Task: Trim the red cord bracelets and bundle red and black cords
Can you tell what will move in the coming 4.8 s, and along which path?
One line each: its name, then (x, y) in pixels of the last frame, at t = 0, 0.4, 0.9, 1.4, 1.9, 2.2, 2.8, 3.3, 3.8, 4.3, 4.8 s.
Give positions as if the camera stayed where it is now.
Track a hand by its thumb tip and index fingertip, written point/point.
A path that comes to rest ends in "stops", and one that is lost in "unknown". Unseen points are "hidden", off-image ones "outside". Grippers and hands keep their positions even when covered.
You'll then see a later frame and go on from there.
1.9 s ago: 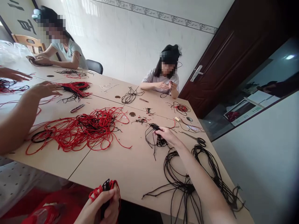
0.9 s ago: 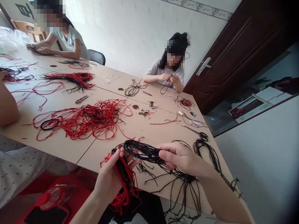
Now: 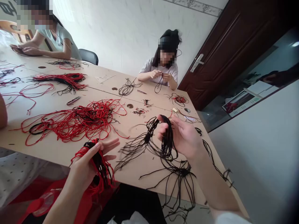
red and black cord bundle: (98, 167) (105, 158) (116, 161) (115, 159) (119, 158) (120, 165) stops
black cord bundle: (161, 137) (149, 132) (142, 133) (136, 140) (143, 140) (147, 146) (142, 147) (141, 153) (143, 153) stops
left hand: (103, 142)/(104, 149) (123, 141)/(124, 147) (141, 143)/(130, 145) (138, 147)/(123, 147) (142, 149)/(137, 152) (144, 162)/(142, 168) (138, 160)/(137, 162) (140, 154)/(138, 155) (140, 154)/(140, 153) (143, 155)/(142, 152) (143, 156)/(142, 152)
right hand: (169, 115)/(160, 117) (167, 107)/(148, 111) (153, 112)/(140, 111) (147, 124)/(140, 130) (143, 159)/(143, 152) (144, 158)/(136, 160) (140, 160)/(132, 162) (139, 170)/(132, 164) (142, 166)/(135, 159) (142, 163)/(140, 166) (140, 165)/(140, 169)

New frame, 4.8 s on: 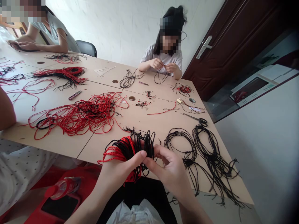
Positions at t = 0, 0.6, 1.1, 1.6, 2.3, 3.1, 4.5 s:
red and black cord bundle: (121, 156) (121, 154) (121, 154) (122, 156) (127, 159) (132, 161) (105, 173)
black cord bundle: (146, 144) (146, 145) (146, 145) (147, 144) (150, 142) (157, 138) (187, 77)
left hand: (146, 148)/(145, 144) (143, 146)/(142, 141) (143, 146)/(141, 139) (144, 147)/(143, 142) (143, 147)/(145, 141) (131, 135)/(148, 133) (93, 135)/(128, 138)
right hand: (143, 157)/(144, 161) (144, 157)/(144, 160) (142, 159)/(143, 161) (143, 156)/(141, 155) (147, 150)/(139, 140) (157, 141)/(150, 139) (202, 47)/(189, 65)

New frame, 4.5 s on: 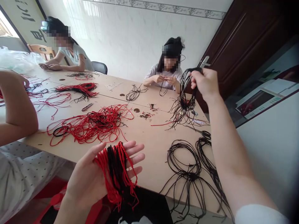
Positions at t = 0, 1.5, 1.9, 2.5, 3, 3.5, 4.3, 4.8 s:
red and black cord bundle: (117, 171) (176, 132) (192, 134) (188, 130) stops
black cord bundle: (186, 93) hidden (183, 107) stops
left hand: (109, 140)/(136, 144) (183, 115)/(193, 112) (198, 116)/(209, 112) (190, 114)/(205, 111) (192, 115)/(201, 112) (192, 114)/(202, 112) (192, 115)/(200, 113) (192, 115)/(200, 116)
right hand: (196, 72)/(186, 84) (198, 118)/(193, 126) (207, 117)/(198, 123) (199, 118)/(193, 123) (198, 118)/(194, 122) (194, 119)/(185, 121) (192, 120)/(184, 120) (191, 120)/(184, 121)

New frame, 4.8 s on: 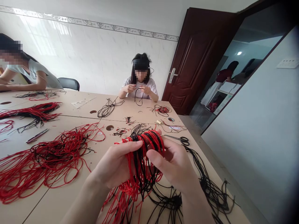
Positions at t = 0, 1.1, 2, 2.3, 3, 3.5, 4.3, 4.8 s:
red and black cord bundle: (142, 161) (142, 159) (144, 157) (144, 157) (144, 155) stops
left hand: (144, 142)/(159, 138) (146, 145)/(160, 143) (146, 146)/(159, 154) (144, 146)/(157, 154) (145, 142)/(159, 147) (145, 142)/(157, 147) stops
right hand: (146, 148)/(143, 147) (144, 148)/(143, 150) (144, 149)/(146, 138) (144, 150)/(147, 140) (141, 152)/(147, 128) (141, 154)/(147, 130) (139, 158)/(147, 129) (134, 160)/(146, 128)

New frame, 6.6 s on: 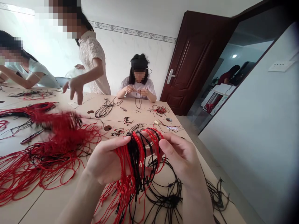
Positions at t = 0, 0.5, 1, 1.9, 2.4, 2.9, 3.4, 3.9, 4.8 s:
left hand: (133, 138)/(157, 136) (134, 140)/(156, 139) (136, 139)/(160, 139) (136, 139)/(160, 138) (136, 141)/(156, 139) (136, 142)/(159, 142) (137, 143)/(157, 145) (135, 143)/(154, 143) (137, 143)/(149, 148)
right hand: (157, 139)/(150, 144) (156, 140)/(149, 145) (149, 147)/(140, 140) (143, 154)/(140, 148) (146, 150)/(139, 146) (145, 150)/(139, 144) (144, 151)/(141, 139) (143, 151)/(143, 135) (137, 157)/(145, 128)

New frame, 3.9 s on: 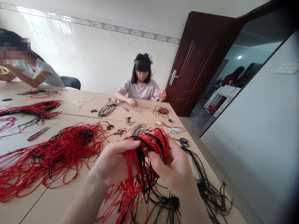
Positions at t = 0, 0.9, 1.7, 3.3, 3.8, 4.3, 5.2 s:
black cord bundle: (140, 129) (140, 129) (140, 129) (140, 129) (89, 178) hidden hidden
left hand: (140, 143)/(159, 143) (142, 143)/(154, 148) (143, 142)/(153, 148) unknown
right hand: (147, 151)/(147, 136) (141, 157)/(149, 128) (137, 158)/(147, 129) (129, 145)/(130, 143) (106, 166)/(109, 163) unknown

